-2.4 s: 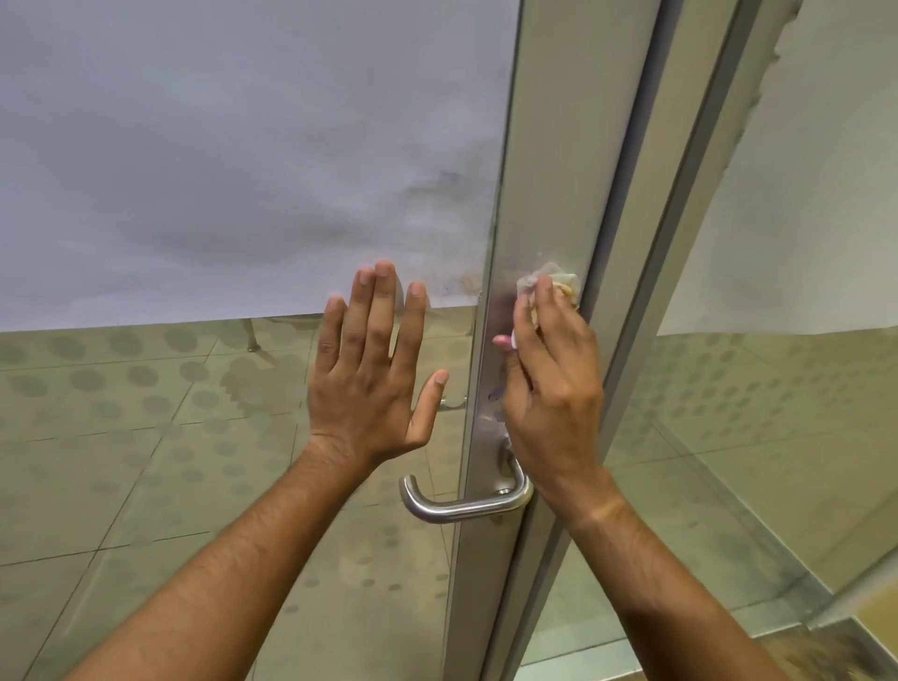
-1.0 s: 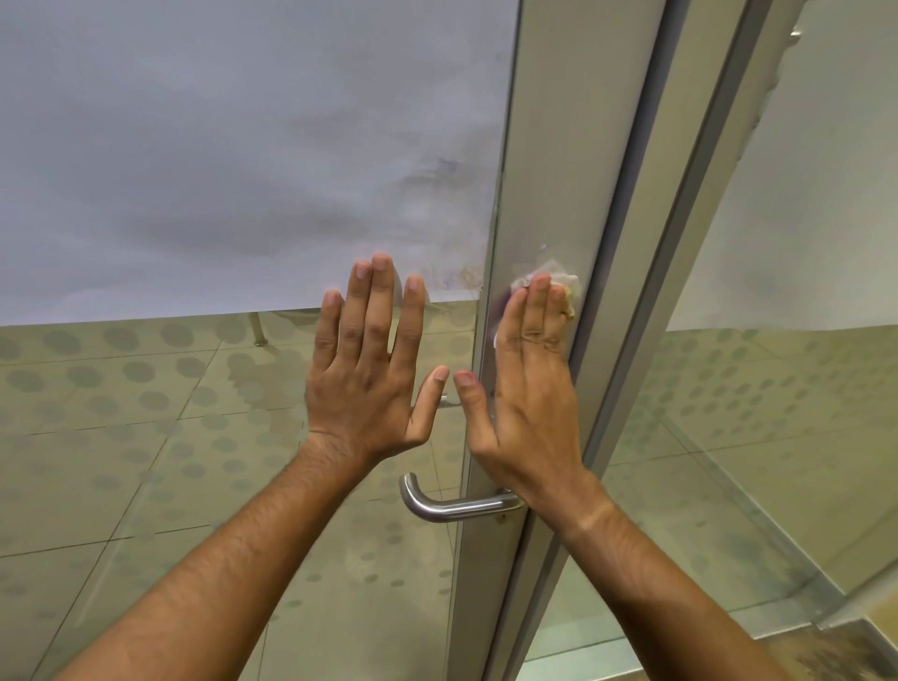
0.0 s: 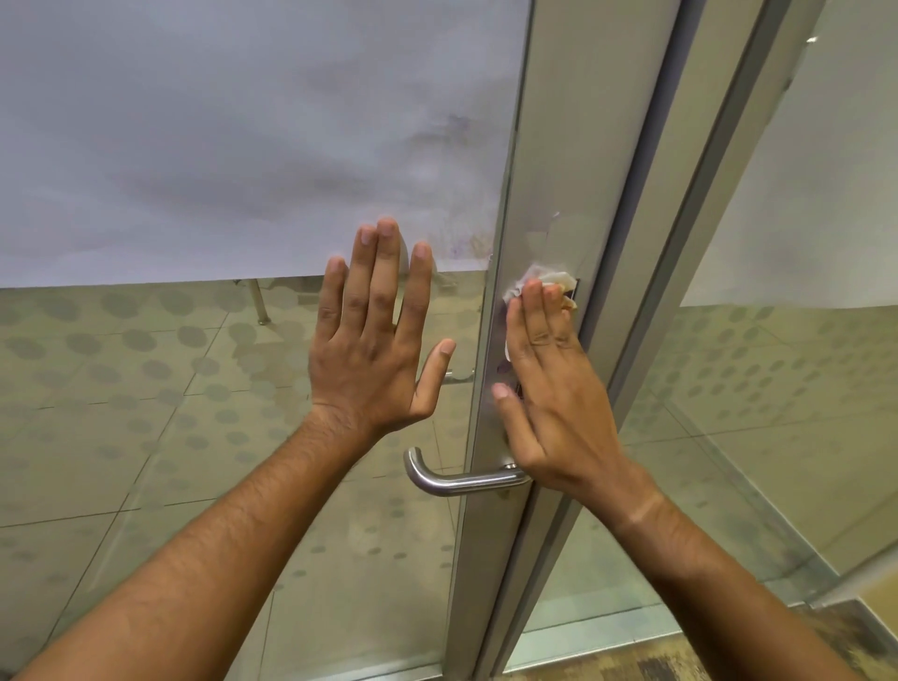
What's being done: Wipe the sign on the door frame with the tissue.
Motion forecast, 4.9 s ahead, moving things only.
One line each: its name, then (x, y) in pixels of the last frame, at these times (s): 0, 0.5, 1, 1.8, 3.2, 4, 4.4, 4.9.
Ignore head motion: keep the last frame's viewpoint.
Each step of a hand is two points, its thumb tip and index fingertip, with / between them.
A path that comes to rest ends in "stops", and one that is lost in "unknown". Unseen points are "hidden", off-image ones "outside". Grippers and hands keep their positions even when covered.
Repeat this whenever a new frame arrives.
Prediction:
crumpled stained tissue: (542, 289) (531, 316) (529, 339) (535, 369) (524, 344) (573, 262) (533, 295) (599, 363)
right hand: (497, 378)/(523, 295) (480, 412)/(508, 330) (488, 424)/(507, 347) (506, 444)/(516, 374) (484, 418)/(501, 349) (496, 329)/(556, 265) (538, 363)/(513, 302) (611, 367)/(593, 331)

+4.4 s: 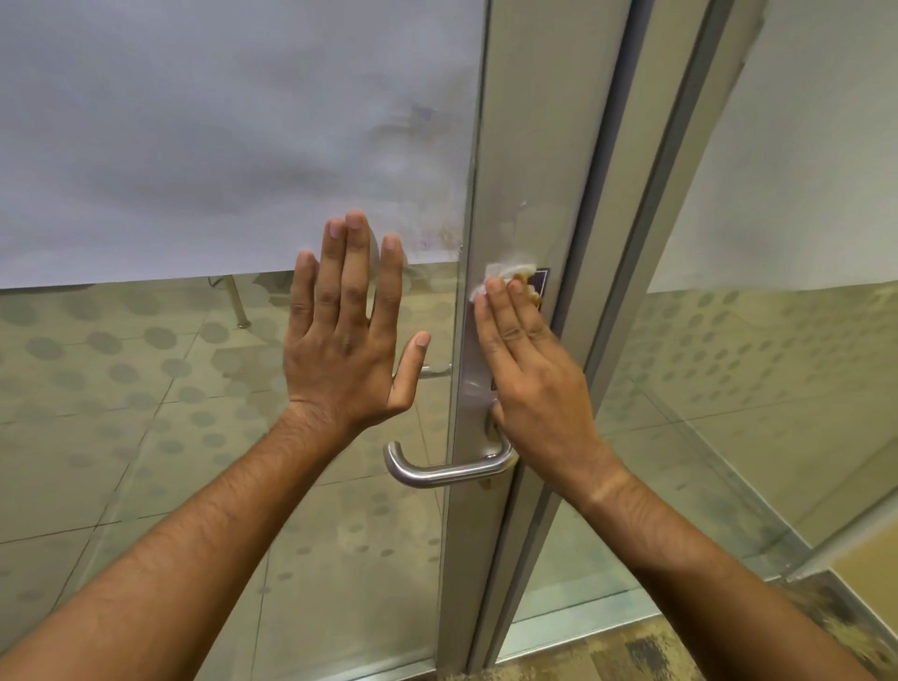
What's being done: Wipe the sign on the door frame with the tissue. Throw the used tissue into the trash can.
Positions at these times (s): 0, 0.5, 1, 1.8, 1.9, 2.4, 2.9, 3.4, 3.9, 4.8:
crumpled stained tissue: (507, 285) (572, 349) (515, 308) (518, 301) (523, 291) (508, 307) (506, 365) (533, 364) (438, 377) outside
left hand: (420, 319)/(379, 226) (420, 319)/(381, 226) (421, 320)/(383, 228) (420, 318)/(381, 227) (420, 318)/(379, 226) (420, 317)/(379, 228) (419, 318)/(379, 225) (424, 357)/(391, 259) (359, 464)/(302, 366) outside
right hand: (513, 351)/(487, 292) (584, 352)/(564, 318) (545, 293)/(531, 273) (465, 355)/(507, 287) (466, 340)/(512, 271) (503, 371)/(488, 302) (518, 408)/(485, 370) (552, 404)/(527, 365) (463, 426)/(436, 377) outside

